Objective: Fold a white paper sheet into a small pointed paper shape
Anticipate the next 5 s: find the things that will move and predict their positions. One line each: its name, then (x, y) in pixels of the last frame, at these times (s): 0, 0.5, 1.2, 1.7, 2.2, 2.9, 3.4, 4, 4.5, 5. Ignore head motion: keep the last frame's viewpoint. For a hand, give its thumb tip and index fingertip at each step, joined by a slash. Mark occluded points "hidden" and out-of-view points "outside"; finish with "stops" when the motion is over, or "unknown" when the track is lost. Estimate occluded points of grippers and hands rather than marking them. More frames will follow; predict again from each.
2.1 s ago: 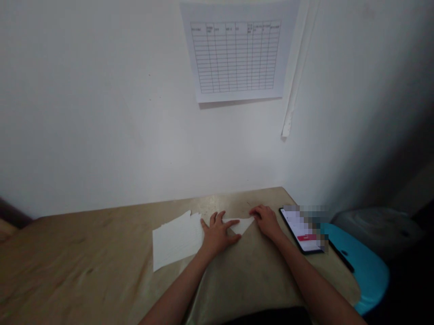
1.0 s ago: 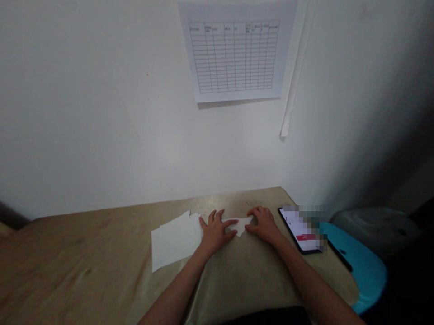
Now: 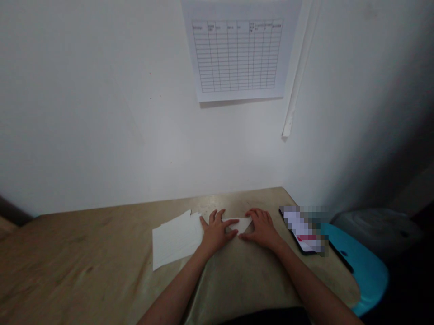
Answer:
right hand: (241, 236)/(246, 216) (245, 232)/(246, 217) (251, 225)/(247, 216) (253, 222)/(246, 216) (256, 217)/(247, 216) (251, 224)/(247, 215) (243, 235)/(246, 216) (243, 234)/(245, 217) (253, 220)/(249, 214) (257, 214)/(249, 213)

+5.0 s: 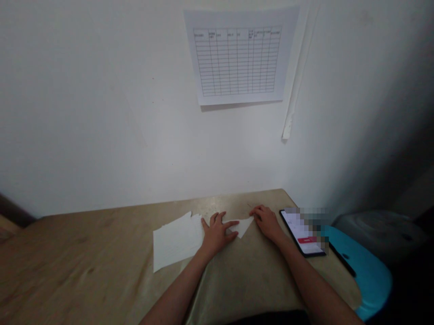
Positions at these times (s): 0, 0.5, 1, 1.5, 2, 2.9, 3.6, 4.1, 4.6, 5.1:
small folded white paper: (242, 227) (240, 226) (239, 225) (238, 217) (237, 216) (237, 218) (239, 225) (237, 229) stops
left hand: (236, 235)/(237, 223) (235, 234)/(233, 219) (233, 231)/(231, 209) (234, 231)/(238, 222) (237, 229)/(235, 220) (237, 229)/(232, 216) (232, 231)/(235, 214) (227, 230)/(236, 219) (225, 231)/(232, 226) (235, 229)/(238, 222)
right hand: (257, 216)/(250, 215) (249, 224)/(243, 216) (247, 222)/(247, 222) (245, 220)/(246, 220) (247, 226)/(238, 222) (243, 222)/(242, 214) (248, 221)/(243, 217) (250, 225)/(243, 223) (250, 230)/(244, 229) (245, 229)/(241, 225)

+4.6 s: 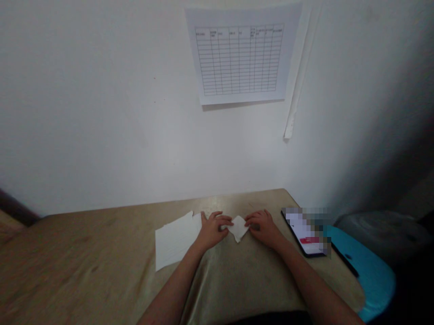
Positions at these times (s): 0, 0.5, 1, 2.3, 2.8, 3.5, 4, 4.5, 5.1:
left hand: (227, 231)/(234, 226) (236, 228)/(240, 221) (238, 231)/(239, 218) (238, 231)/(237, 218) (238, 231)/(236, 218) (238, 231)/(236, 217) (235, 225)/(236, 217) (237, 229)/(236, 217) (238, 228)/(236, 217)
right hand: (252, 229)/(246, 228) (247, 229)/(242, 224) (247, 227)/(243, 224) (249, 222)/(248, 224) (249, 224)/(245, 221) (242, 229)/(238, 224) (249, 220)/(247, 223) (249, 220)/(246, 215) (243, 229)/(238, 223)

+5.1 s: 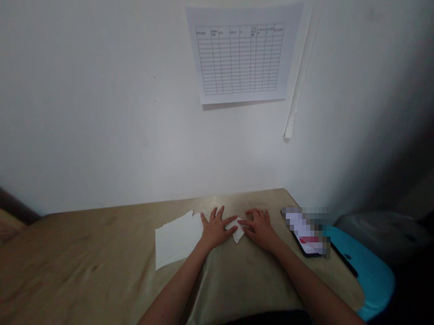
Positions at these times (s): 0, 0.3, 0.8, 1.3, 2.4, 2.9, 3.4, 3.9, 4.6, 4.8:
right hand: (243, 228)/(238, 222) (241, 231)/(238, 230) (243, 228)/(239, 221) (241, 230)/(237, 223) (240, 235)/(238, 231) (242, 244)/(244, 245) (245, 227)/(242, 225) (244, 232)/(241, 223) (242, 231)/(239, 221) (242, 231)/(238, 219)

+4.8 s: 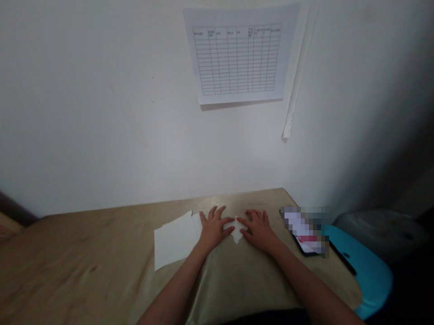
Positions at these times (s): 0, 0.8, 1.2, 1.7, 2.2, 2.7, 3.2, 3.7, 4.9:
left hand: (233, 229)/(234, 221) (230, 233)/(225, 231) (232, 231)/(236, 218) (233, 232)/(235, 221) (231, 234)/(227, 230) (231, 234)/(226, 233) (235, 235)/(232, 221) (233, 235)/(235, 226) (235, 232)/(237, 230)
right hand: (241, 231)/(237, 219) (242, 231)/(237, 219) (241, 231)/(239, 218) (241, 231)/(242, 221) (241, 231)/(247, 227) (242, 230)/(250, 226) (249, 223)/(246, 223) (250, 228)/(246, 223) (248, 220)/(247, 222)

